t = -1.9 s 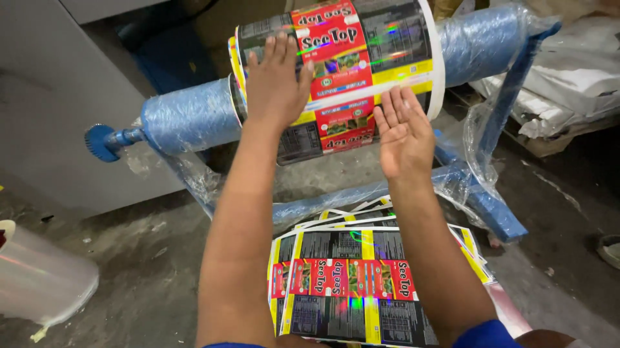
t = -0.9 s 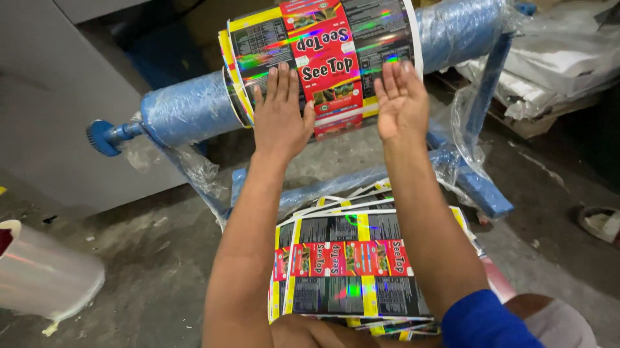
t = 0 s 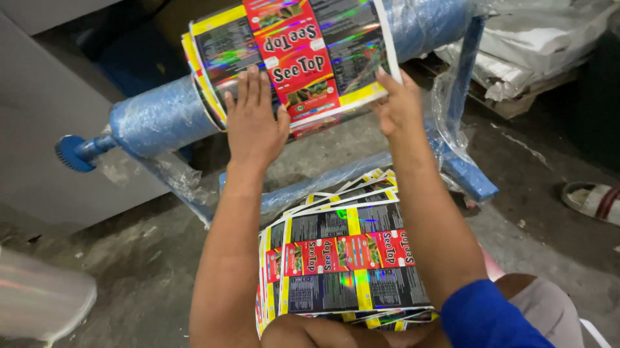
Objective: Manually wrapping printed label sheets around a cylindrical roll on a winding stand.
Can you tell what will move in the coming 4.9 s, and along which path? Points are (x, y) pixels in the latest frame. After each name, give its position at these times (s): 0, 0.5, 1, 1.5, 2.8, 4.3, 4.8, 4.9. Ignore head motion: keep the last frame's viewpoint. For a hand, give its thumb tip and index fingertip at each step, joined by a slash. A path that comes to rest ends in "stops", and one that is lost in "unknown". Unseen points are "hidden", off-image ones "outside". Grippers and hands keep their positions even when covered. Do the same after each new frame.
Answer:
label roll on blue roller: (293, 66) (284, 63) (273, 60) (279, 55) (279, 53) (288, 58) (282, 67) (278, 62)
printed SeeTop label sheet: (294, 58) (296, 93) (299, 140) (321, 148) (306, 182) (350, 252) stops
printed SeeTop label sheet: hidden hidden hidden hidden (280, 12) (288, 37) (302, 102) (300, 109)
left hand: (283, 108)/(259, 75) (249, 56)/(224, 30) (240, 24)/(218, 7) (238, 14)/(230, 21) (357, 33)/outside (287, 55)/(257, 34) (271, 55)/(245, 28) (260, 40)/(233, 16)
right hand: (381, 69)/(381, 69) (393, 141)/(390, 141) (364, 141)/(357, 130) (436, 100)/(425, 92) (358, 198)/(357, 198) (394, 53)/(388, 54) (390, 162)/(387, 160) (397, 185)/(393, 180)

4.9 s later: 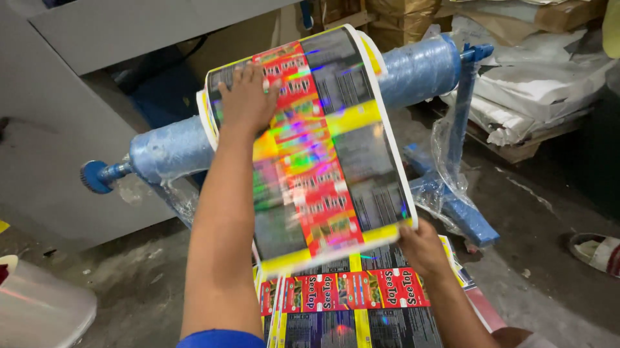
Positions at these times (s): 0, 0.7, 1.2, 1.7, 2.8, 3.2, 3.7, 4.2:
label roll on blue roller: (294, 104) (293, 96) (299, 105) (306, 98) (301, 96) (299, 97) (298, 102) (293, 102)
printed SeeTop label sheet: (310, 150) (336, 225) (343, 234) (342, 209) (352, 269) (354, 278) stops
printed SeeTop label sheet: hidden hidden hidden (286, 72) (293, 63) (300, 74) (305, 107) (312, 163)
left hand: (278, 86)/(257, 64) (266, 72)/(256, 54) (350, 81)/(320, 45) (380, 80)/(342, 40) (283, 69)/(258, 51) (295, 91)/(268, 68) (299, 128)/(279, 105) (273, 71)/(254, 55)
right hand: (403, 225)/(400, 220) (402, 182)/(396, 175) (403, 205)/(397, 200) (397, 203)/(390, 198) (346, 210)/(345, 200) (401, 113)/(402, 99) (389, 140)/(391, 139) (398, 229)/(386, 210)

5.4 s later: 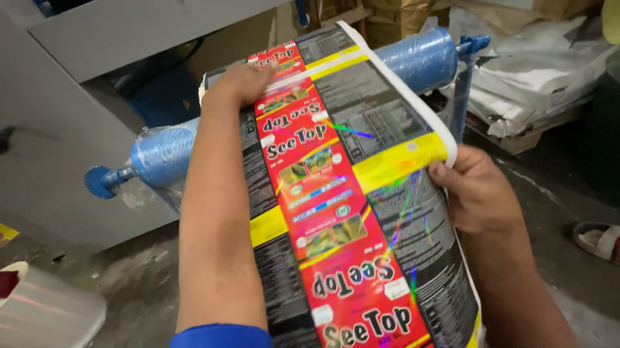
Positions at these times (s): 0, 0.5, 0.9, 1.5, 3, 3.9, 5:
printed SeeTop label sheet: (322, 198) (327, 211) (310, 206) (354, 261) (405, 311) stops
printed SeeTop label sheet: hidden (274, 71) (279, 64) (272, 70) (310, 188) (321, 219) (339, 242)
left hand: (277, 63)/(261, 74) (354, 77)/(312, 40) (353, 76)/(308, 37) (264, 68)/(240, 55) (261, 71)/(244, 56) (309, 80)/(279, 59) (320, 63)/(293, 47)
right hand: (434, 170)/(420, 161) (388, 211)/(379, 207) (363, 212)/(359, 213) (360, 221)/(357, 215) (379, 181)/(363, 172) (394, 223)/(385, 217) (395, 225)/(389, 216)

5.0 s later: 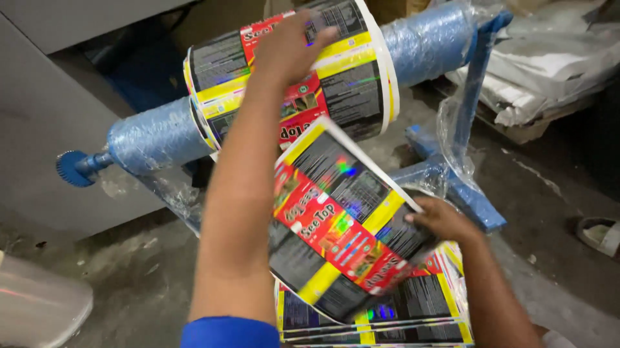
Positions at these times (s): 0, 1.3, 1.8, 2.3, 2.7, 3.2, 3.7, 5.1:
printed SeeTop label sheet: (344, 237) (338, 286) stops
printed SeeTop label sheet: (271, 48) (260, 88) (260, 96) (252, 108) (275, 134) (303, 184) (301, 229) (352, 246)
left hand: (330, 37)/(298, 16) (296, 125)/(267, 93) (294, 127)/(265, 95) (285, 121)/(264, 95) (255, 55)/(233, 33) (257, 48)/(231, 32) (266, 46)/(238, 28) (360, 45)/(324, 8)
right hand: (403, 219)/(397, 209) (409, 126)/(406, 118) (404, 123)/(401, 115) (384, 116)/(387, 112) (394, 195)/(393, 192) (375, 183)/(369, 173) (442, 171)/(427, 152) (404, 231)/(400, 227)

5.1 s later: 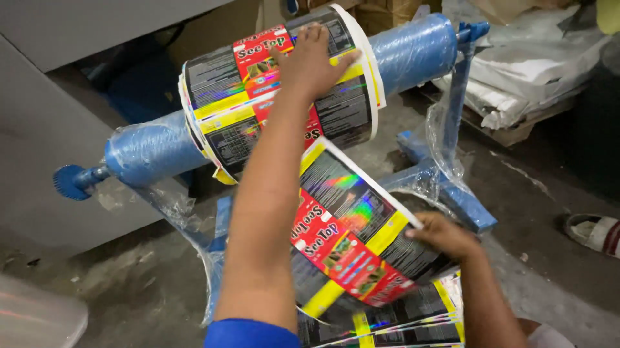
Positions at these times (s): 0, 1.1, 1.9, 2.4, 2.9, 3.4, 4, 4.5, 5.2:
label roll on blue roller: (281, 95) (285, 97) (279, 102) (265, 104) (275, 93) (280, 89) (278, 100) (279, 93) (285, 100)
printed SeeTop label sheet: (349, 251) (326, 309) (326, 309) (326, 309) (326, 309) (326, 309) (326, 309) (326, 309) hidden
printed SeeTop label sheet: (262, 60) (266, 81) (271, 102) (275, 146) (306, 197) (314, 211) (320, 216) (302, 208) (348, 267)
printed SeeTop label sheet: hidden hidden hidden hidden hidden hidden (256, 65) (261, 64) (273, 64)
left hand: (350, 57)/(314, 24) (278, 100)/(249, 73) (283, 135)/(254, 107) (244, 115)/(217, 91) (251, 71)/(229, 52) (256, 67)/(236, 54) (351, 68)/(308, 26) (352, 69)/(307, 28) (243, 71)/(218, 55)
right hand: (401, 235)/(396, 231) (383, 97)/(390, 84) (384, 113)/(381, 112) (373, 190)/(373, 189) (377, 188)/(367, 172) (420, 166)/(404, 157) (383, 214)/(375, 210) (361, 222)/(365, 225) (349, 224)/(342, 213)

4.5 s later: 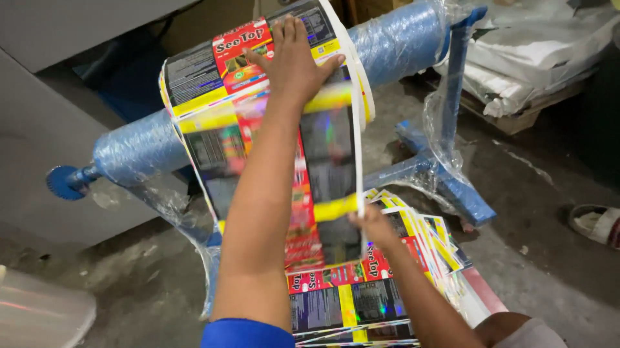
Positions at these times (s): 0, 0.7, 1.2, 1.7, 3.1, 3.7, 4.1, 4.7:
label roll on blue roller: (266, 87) (274, 94) (271, 93) (266, 103) (269, 87) (262, 101) (270, 93) (263, 96)
printed SeeTop label sheet: (295, 203) (342, 261) (335, 274) (335, 274) (335, 274) (335, 274) (335, 274) hidden
printed SeeTop label sheet: (247, 58) (248, 62) (249, 70) (255, 110) (288, 225) (314, 228) (314, 201) (343, 270)
left hand: (340, 61)/(294, 19) (230, 65)/(204, 49) (241, 86)/(211, 64) (261, 140)/(235, 120) (235, 69)/(212, 50) (337, 66)/(292, 23) (351, 73)/(303, 23) (267, 63)/(230, 40)
right hand: (355, 216)/(359, 219) (344, 218)/(336, 208) (368, 107)/(374, 87) (364, 121)/(364, 114) (401, 197)/(390, 184) (384, 222)/(377, 217) (367, 209)/(363, 206) (370, 224)/(365, 213)

